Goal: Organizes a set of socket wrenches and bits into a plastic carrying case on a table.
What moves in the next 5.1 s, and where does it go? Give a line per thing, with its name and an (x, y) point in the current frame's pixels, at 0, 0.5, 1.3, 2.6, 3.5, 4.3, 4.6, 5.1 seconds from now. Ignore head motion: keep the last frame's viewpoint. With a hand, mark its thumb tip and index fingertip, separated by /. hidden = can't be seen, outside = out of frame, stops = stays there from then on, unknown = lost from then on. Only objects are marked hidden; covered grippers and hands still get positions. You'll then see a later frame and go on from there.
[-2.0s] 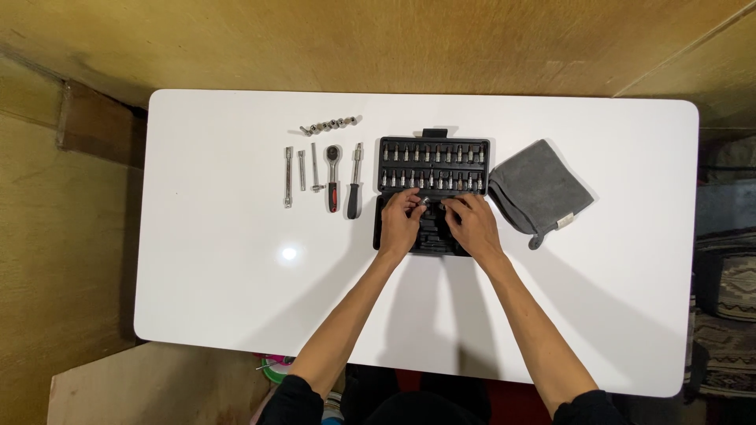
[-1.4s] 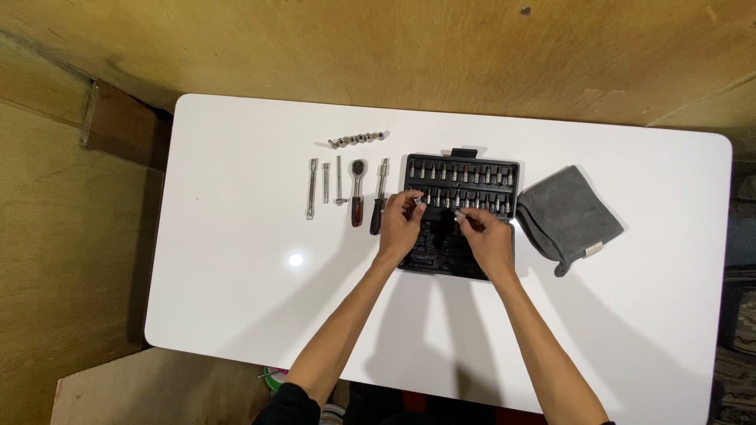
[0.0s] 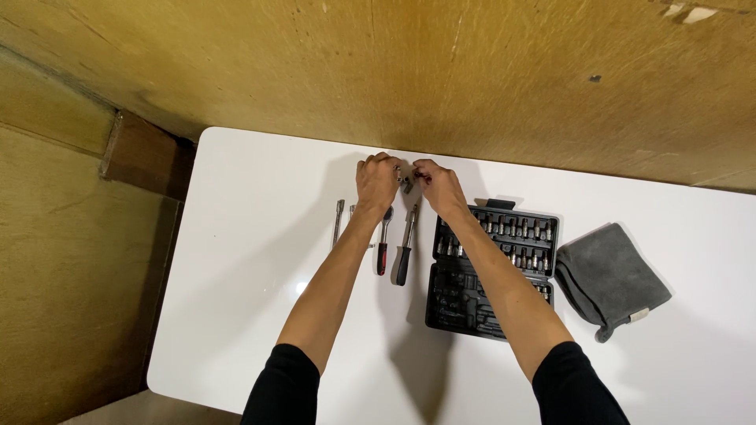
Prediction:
chrome socket: (417, 172) (418, 173) (419, 174) (427, 183) stops
chrome socket: hidden hidden hidden hidden (479, 253) (427, 186) (432, 179) (433, 176)
chrome socket: hidden hidden hidden hidden (493, 280) (447, 180) (443, 178) (443, 176)
left hand: (396, 172)/(401, 165) (391, 170)/(397, 160) (399, 194)/(406, 188) (508, 293)/(505, 283) (471, 261)/(478, 252) (425, 187)/(429, 181) (424, 180)/(430, 175) (425, 187)/(429, 174)
right hand: (421, 179)/(417, 164) (412, 194)/(420, 174) (425, 186)/(423, 170) (518, 294)/(520, 284) (495, 286)/(492, 277) (451, 189)/(447, 171) (450, 185)/(445, 162) (449, 187)/(445, 162)

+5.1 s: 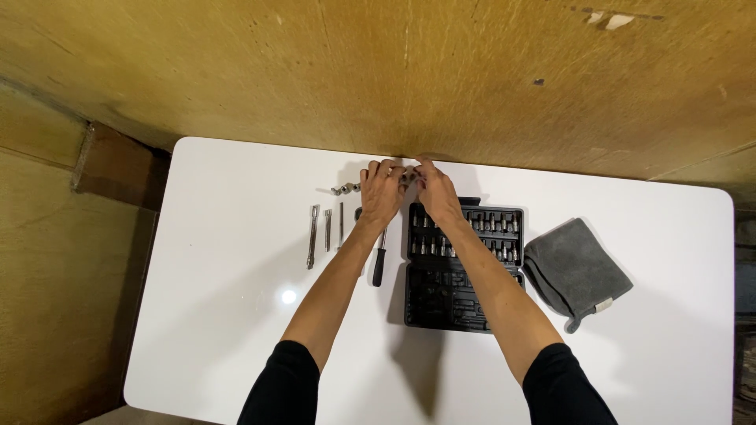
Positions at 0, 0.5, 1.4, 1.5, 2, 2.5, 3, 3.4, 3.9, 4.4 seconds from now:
small chrome socket: hidden hidden hidden hidden hidden (444, 245) (367, 190) (340, 167) (339, 171) (339, 176)
small chrome socket: hidden hidden hidden hidden hidden (463, 243) (388, 183) (358, 164) stops
left hand: (399, 186)/(402, 173) (439, 228)/(438, 228) (495, 275)/(497, 273) (492, 273)/(494, 271) (473, 269)/(477, 267) (443, 253)/(447, 234) (365, 192)/(368, 183) (333, 170)/(337, 163) (332, 176)/(338, 173) (331, 178)/(336, 168)
right hand: (422, 185)/(417, 161) (478, 224)/(474, 216) (507, 277)/(502, 275) (507, 277)/(502, 275) (491, 277)/(491, 272) (470, 246)/(469, 240) (392, 185)/(387, 180) (359, 161)/(353, 158) (355, 169)/(347, 159) (365, 163)/(356, 158)

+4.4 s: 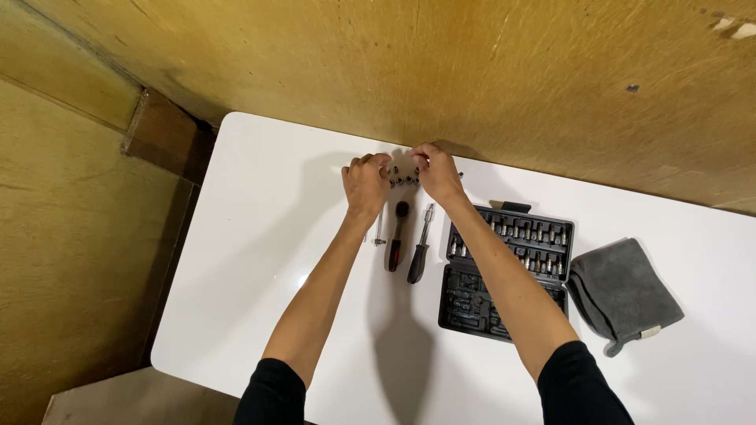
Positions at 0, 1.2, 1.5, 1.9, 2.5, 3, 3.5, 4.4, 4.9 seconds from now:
chrome bit socket: hidden hidden hidden hidden hidden hidden (576, 263) (580, 253) (581, 244)
left hand: (381, 171)/(388, 162) (410, 169)/(411, 169) (464, 194)/(454, 198) (513, 252)/(511, 244) (538, 256)/(530, 248) (540, 255)/(535, 260) (540, 260)/(533, 256) (546, 261)/(537, 264) (549, 261)/(548, 260)
right hand: (417, 160)/(408, 154) (421, 161)/(421, 162) (495, 191)/(505, 214) (586, 257)/(585, 255) (560, 260)/(563, 254) (547, 256)/(559, 258) (565, 261)/(568, 262) (571, 247)/(570, 246) (573, 241)/(569, 240)

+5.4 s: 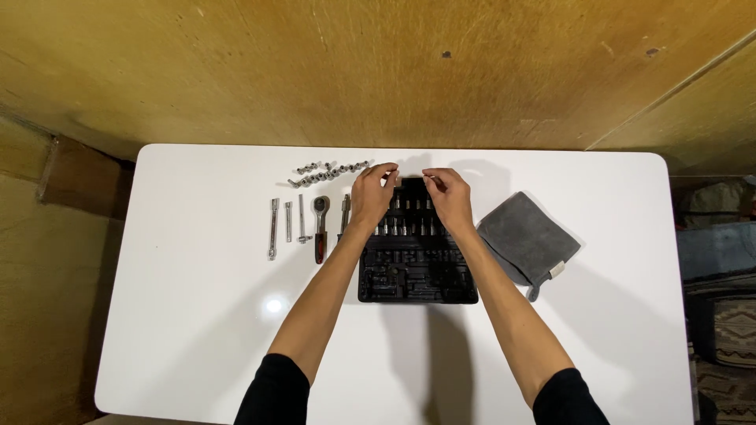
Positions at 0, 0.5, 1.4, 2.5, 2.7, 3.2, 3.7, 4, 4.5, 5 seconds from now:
chrome bit socket: (393, 172) (392, 159) stops
chrome bit socket: (428, 176) (402, 158) (395, 155) stops
chrome bit socket: hidden hidden hidden (432, 219) (429, 216) (422, 213) (426, 214) (423, 209) (384, 162) (390, 161)
chrome bit socket: hidden hidden hidden hidden hidden hidden (460, 224) (463, 221) (419, 163) (399, 161)
left hand: (394, 173)/(396, 167) (393, 160)/(393, 158) (425, 216)/(419, 216) (435, 219)/(432, 220) (431, 216)/(429, 218) (425, 212)/(423, 215) (426, 212)/(424, 215) (424, 208)/(422, 210) (386, 164)/(386, 161) (387, 162)/(388, 160)
right hand: (426, 176)/(423, 171) (409, 163)/(404, 155) (465, 213)/(464, 209) (458, 219)/(461, 223) (460, 218)/(464, 223) (460, 220)/(461, 224) (458, 222)/(461, 228) (461, 218)/(462, 218) (423, 160)/(418, 157) (405, 161)/(400, 159)

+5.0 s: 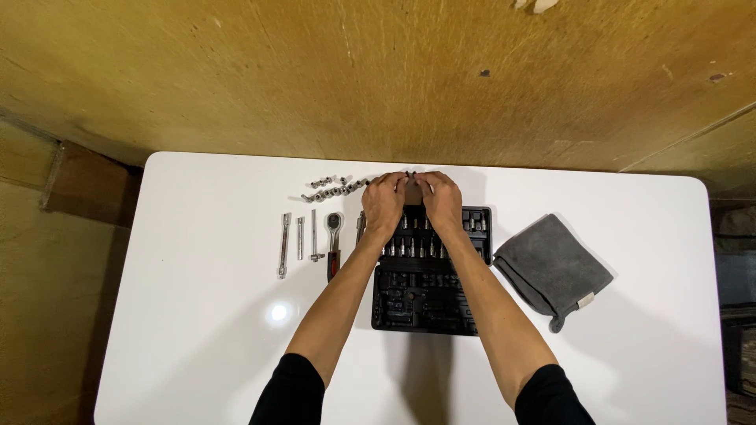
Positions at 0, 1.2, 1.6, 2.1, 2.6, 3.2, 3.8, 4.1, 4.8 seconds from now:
chrome bit socket: hidden hidden (430, 237) (418, 196) (418, 165) (425, 165) (417, 174) stops
chrome bit socket: hidden hidden (442, 241) (449, 199) (442, 165) (433, 165) (425, 175) stops
left hand: (403, 179)/(404, 177) (428, 233)/(426, 235) (430, 237)/(426, 237) (422, 197)/(418, 197) (418, 166)/(423, 164) (417, 167)/(423, 168) (408, 183)/(412, 178) (406, 239)/(403, 236) (407, 236)/(410, 232)
right hand: (422, 179)/(416, 176) (439, 237)/(442, 237) (443, 241)/(445, 242) (453, 197)/(452, 196) (441, 168)/(442, 164) (439, 172)/(435, 159) (441, 189)/(442, 184) (413, 240)/(419, 238) (422, 239)/(422, 234)

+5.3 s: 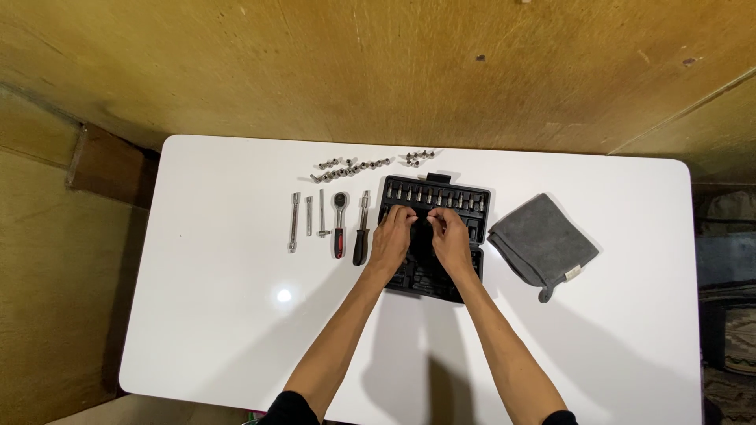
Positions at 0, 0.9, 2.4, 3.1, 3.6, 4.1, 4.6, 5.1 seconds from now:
chrome bit socket: (415, 217) (427, 159) (421, 164) (421, 164) (421, 164) hidden hidden hidden
chrome bit socket: (430, 217) (436, 160) (428, 165) (428, 165) (428, 165) hidden hidden hidden
chrome bit socket: hidden hidden hidden (387, 210) (394, 206) (446, 156) (444, 149) (436, 153)
chrome bit socket: hidden hidden hidden (450, 199) (452, 202) (471, 158) (452, 150) (447, 153)
left hand: (412, 216)/(414, 215) (424, 160)/(423, 152) (390, 216)/(391, 214) (387, 211)/(386, 209) (395, 205)/(391, 204) (446, 158)/(448, 156) (436, 148)/(438, 149) (432, 150)/(430, 150)
right hand: (432, 216)/(430, 214) (441, 163)/(438, 156) (401, 216)/(405, 216) (453, 197)/(455, 192) (455, 195)/(459, 189) (476, 160)/(476, 153) (456, 153)/(452, 144) (465, 157)/(460, 146)

